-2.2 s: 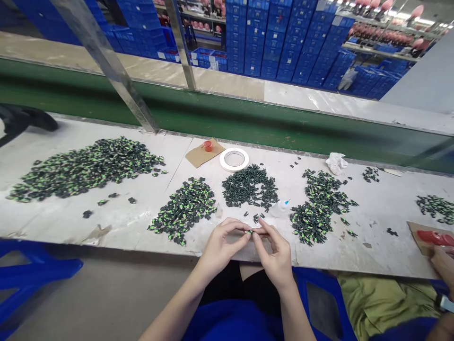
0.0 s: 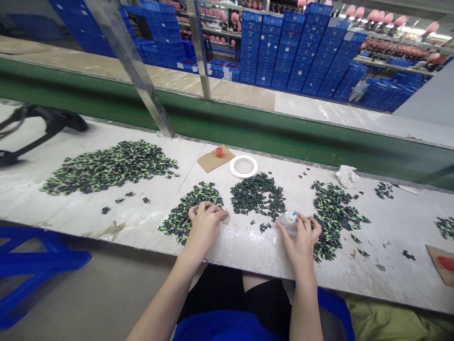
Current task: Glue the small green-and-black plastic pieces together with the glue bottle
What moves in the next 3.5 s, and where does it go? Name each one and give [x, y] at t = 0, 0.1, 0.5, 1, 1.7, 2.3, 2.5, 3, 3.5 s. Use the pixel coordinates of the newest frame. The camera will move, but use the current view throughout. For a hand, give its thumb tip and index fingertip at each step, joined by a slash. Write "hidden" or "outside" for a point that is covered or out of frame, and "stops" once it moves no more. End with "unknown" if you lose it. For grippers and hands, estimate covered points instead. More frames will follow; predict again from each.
white glue bottle with blue tip: [288, 221] [287, 222] [296, 235] [285, 240] [270, 238] [270, 239] [270, 239] [271, 240] [292, 225]
left hand: [221, 215]/[233, 219] [222, 216]/[233, 221] [238, 223]/[236, 231] [241, 236]/[245, 237] [244, 239]/[243, 234] [245, 238]/[242, 235] [245, 238]/[242, 235] [244, 238]/[243, 235] [243, 239]/[244, 240]
right hand: [278, 223]/[288, 216] [278, 222]/[287, 215] [283, 238]/[296, 233] [288, 235]/[285, 239] [270, 232]/[268, 237] [270, 233]/[268, 238] [270, 232]/[268, 239] [270, 233]/[270, 243] [285, 225]/[302, 227]

